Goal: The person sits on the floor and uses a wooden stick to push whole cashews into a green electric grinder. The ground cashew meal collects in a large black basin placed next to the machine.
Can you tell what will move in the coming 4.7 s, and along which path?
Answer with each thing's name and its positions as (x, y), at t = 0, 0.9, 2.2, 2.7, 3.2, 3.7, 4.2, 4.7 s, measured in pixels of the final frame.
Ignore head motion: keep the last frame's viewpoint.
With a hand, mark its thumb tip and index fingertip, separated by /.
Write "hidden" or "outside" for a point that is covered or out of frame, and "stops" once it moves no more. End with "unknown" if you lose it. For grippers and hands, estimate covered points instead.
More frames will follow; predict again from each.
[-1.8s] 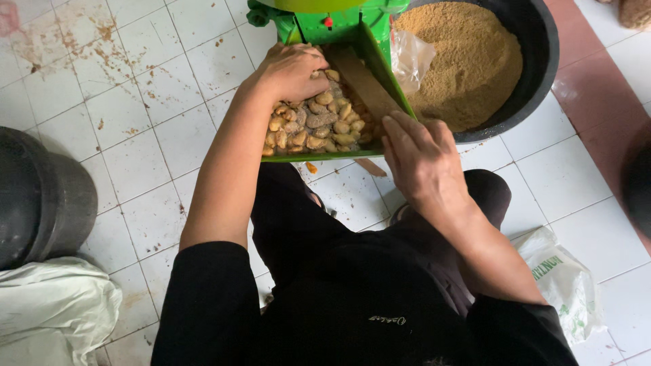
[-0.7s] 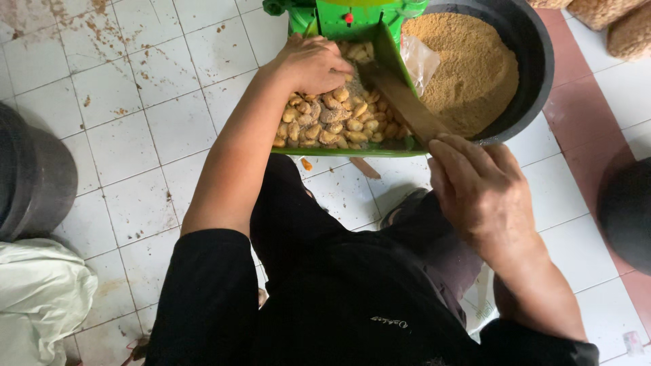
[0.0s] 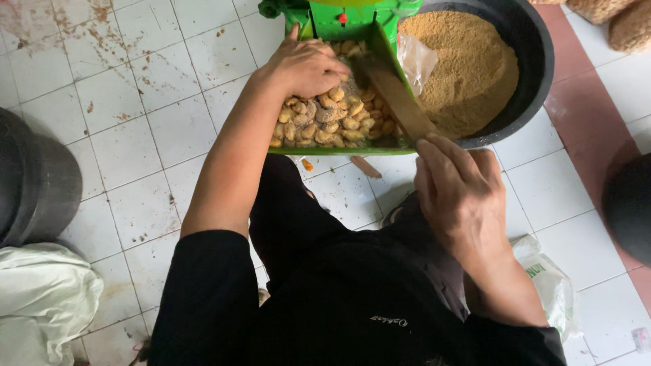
flat wooden stick: (402, 105) (400, 93) (412, 108) (392, 90) (402, 109) (401, 90) (449, 128) (439, 126)
right hand: (414, 148)/(414, 129) (430, 145)/(431, 132) (437, 158)/(442, 142) (412, 141)/(416, 126) (432, 165)/(443, 153) (415, 142)/(419, 123) (495, 194)/(514, 177) (502, 192)/(510, 175)

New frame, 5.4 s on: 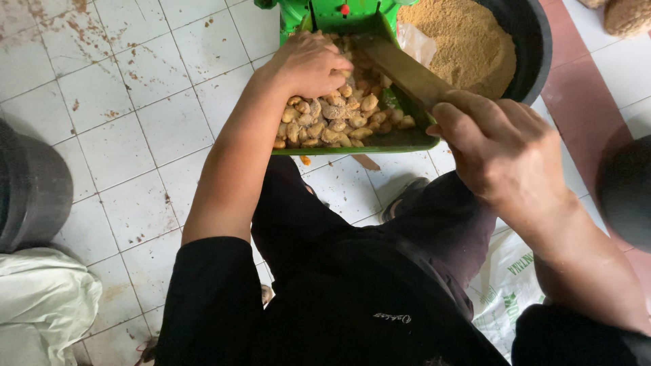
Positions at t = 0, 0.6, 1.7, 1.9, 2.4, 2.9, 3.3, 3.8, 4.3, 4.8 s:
flat wooden stick: (414, 80) (408, 89) (397, 86) (409, 95) (389, 83) (450, 110) (444, 110) (402, 96) (405, 97) (411, 103)
pile of whole cashews: (339, 112) (336, 112) (327, 114) (330, 114) (325, 115) (338, 116) (335, 114) stops
right hand: (445, 126)/(453, 116) (434, 138)/(439, 122) (413, 141)/(414, 120) (429, 153)/(432, 132) (404, 132)/(403, 108) (485, 168)/(498, 154) (472, 158)/(475, 144) (429, 154)/(433, 135) (430, 156)/(436, 142) (423, 144)/(427, 125)

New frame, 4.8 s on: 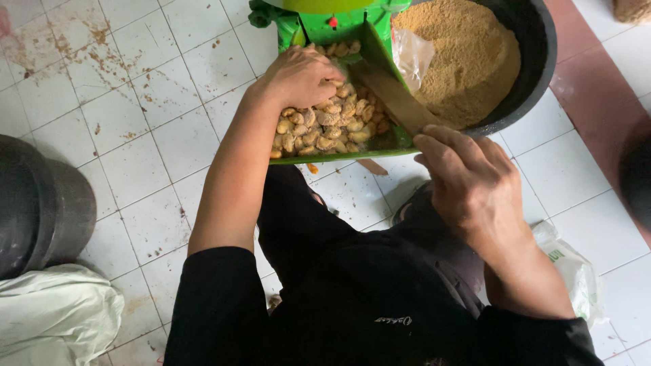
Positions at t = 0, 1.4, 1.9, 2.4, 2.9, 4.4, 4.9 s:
flat wooden stick: (398, 103) (380, 89) (414, 102) (384, 89) (385, 84) (411, 111) (382, 91)
right hand: (414, 142)/(413, 123) (399, 143)/(395, 125) (449, 161)/(450, 140) (408, 144)/(403, 122) (405, 140)/(401, 119) (450, 164)/(449, 144) (416, 144)/(412, 126)

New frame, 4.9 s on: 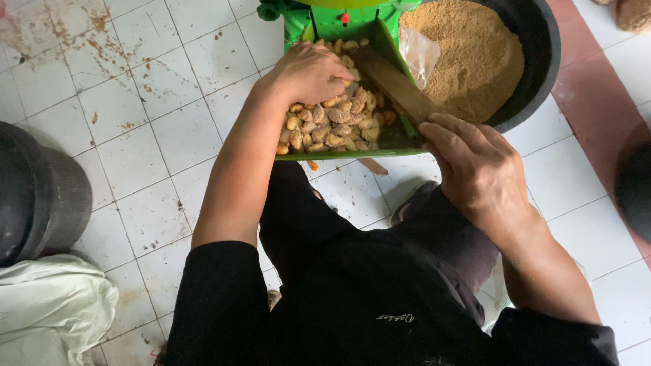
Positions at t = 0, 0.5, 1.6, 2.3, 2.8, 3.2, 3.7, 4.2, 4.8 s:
flat wooden stick: (398, 90) (402, 90) (458, 120) (400, 96) (406, 96) (408, 91) (429, 106) (406, 103) (387, 84)
right hand: (428, 145)/(427, 127) (422, 146)/(422, 127) (513, 174)/(516, 154) (427, 155)/(426, 133) (429, 151)/(425, 130) (438, 147)/(438, 126) (474, 153)/(476, 136) (430, 153)/(429, 136) (406, 140)/(401, 118)

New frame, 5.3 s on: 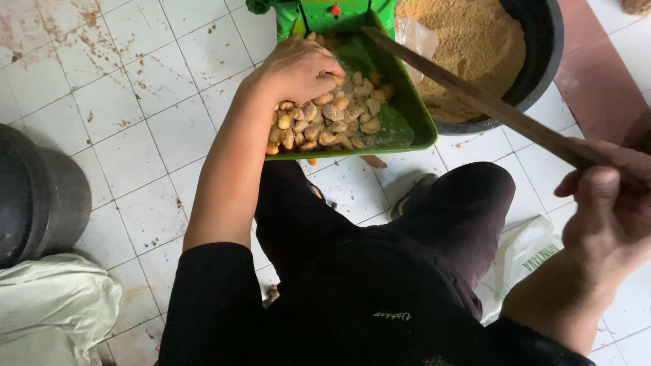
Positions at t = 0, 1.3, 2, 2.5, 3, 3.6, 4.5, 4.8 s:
flat wooden stick: (483, 102) (449, 90) (430, 95) (483, 121) (424, 148) (400, 109) (390, 113) (389, 106)
pile of whole cashews: (328, 114) (315, 122) (303, 120) (312, 126) (317, 130) (320, 127) (316, 129) (308, 127)
left hand: (331, 78)/(338, 77) (327, 93)/(333, 82) (317, 90)/(320, 82) (317, 95)/(323, 88) (322, 94)/(326, 87) (322, 93)/(328, 88) stops
right hand: (593, 167)/(590, 158) (490, 138)/(481, 139) (466, 140)/(456, 139) (618, 192)/(584, 180) (454, 216)/(463, 195) (415, 175)/(415, 148) (401, 175)/(403, 148) (402, 160)/(401, 137)

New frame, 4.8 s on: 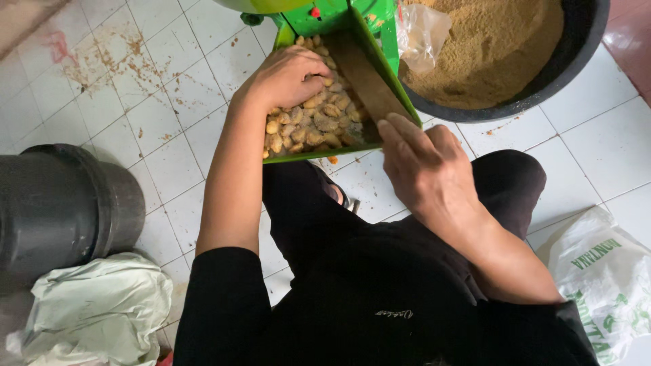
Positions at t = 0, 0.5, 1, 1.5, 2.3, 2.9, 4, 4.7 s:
flat wooden stick: (370, 89) (428, 137) (396, 141) (357, 102) (354, 77) (351, 80) (425, 130) (449, 120)
pile of whole cashews: (311, 119) (305, 119) (302, 119) (305, 115) (307, 115) (316, 111) (306, 107) (332, 95)
left hand: (318, 80)/(326, 74) (320, 79)/(329, 73) (321, 72)/(331, 71) (316, 70)/(327, 69) (317, 73)/(328, 73) (320, 73)/(329, 71) (319, 55)/(328, 37) (324, 133)/(330, 102)
right hand: (392, 144)/(384, 121) (505, 205)/(510, 184) (454, 215)/(454, 196) (390, 168)/(381, 145) (379, 122)/(377, 105) (378, 136)/(371, 111) (528, 183)/(525, 175) (565, 182)/(554, 166)

